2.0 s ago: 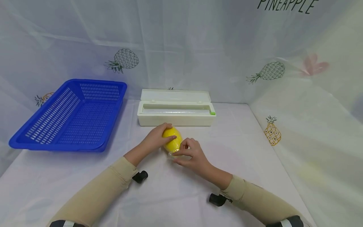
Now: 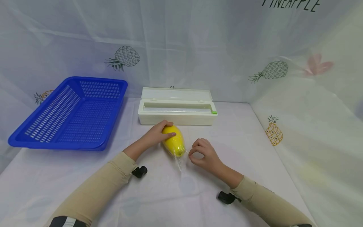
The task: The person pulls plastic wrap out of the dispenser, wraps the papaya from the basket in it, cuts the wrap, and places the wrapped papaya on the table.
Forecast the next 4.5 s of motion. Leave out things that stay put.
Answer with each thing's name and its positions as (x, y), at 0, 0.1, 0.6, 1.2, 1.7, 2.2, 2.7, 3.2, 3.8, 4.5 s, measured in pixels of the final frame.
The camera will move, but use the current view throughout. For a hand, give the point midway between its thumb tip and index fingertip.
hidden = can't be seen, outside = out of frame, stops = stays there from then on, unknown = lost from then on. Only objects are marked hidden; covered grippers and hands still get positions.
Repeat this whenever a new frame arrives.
right hand: (191, 158) (192, 159) (186, 166) (186, 166) (181, 171) (178, 166) (177, 163) (180, 154) (183, 144) (184, 138)

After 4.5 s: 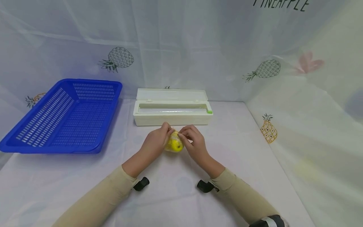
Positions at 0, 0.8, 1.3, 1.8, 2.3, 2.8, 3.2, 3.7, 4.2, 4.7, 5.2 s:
yellow papaya in plastic wrap: (174, 141) (171, 143) (173, 145) (172, 145) (170, 147) (168, 147) (167, 146) (164, 151) (165, 147) (168, 131) (169, 129)
left hand: (172, 133) (167, 137) (168, 141) (170, 146) (172, 154) (156, 133) (156, 131) (152, 140) (152, 142) (156, 131) (159, 127)
right hand: (180, 138) (175, 140) (178, 141) (177, 146) (178, 152) (175, 152) (176, 150) (173, 154) (173, 149) (175, 130) (178, 126)

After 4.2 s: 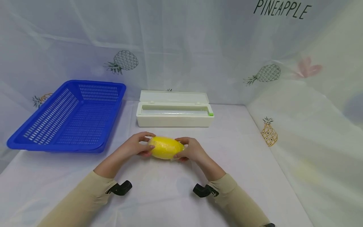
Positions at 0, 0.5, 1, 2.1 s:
yellow papaya in plastic wrap: (167, 148) (170, 132) (171, 130) (173, 129)
left hand: (154, 143) (158, 132) (161, 129) (163, 129)
right hand: (174, 150) (177, 131) (180, 127) (183, 129)

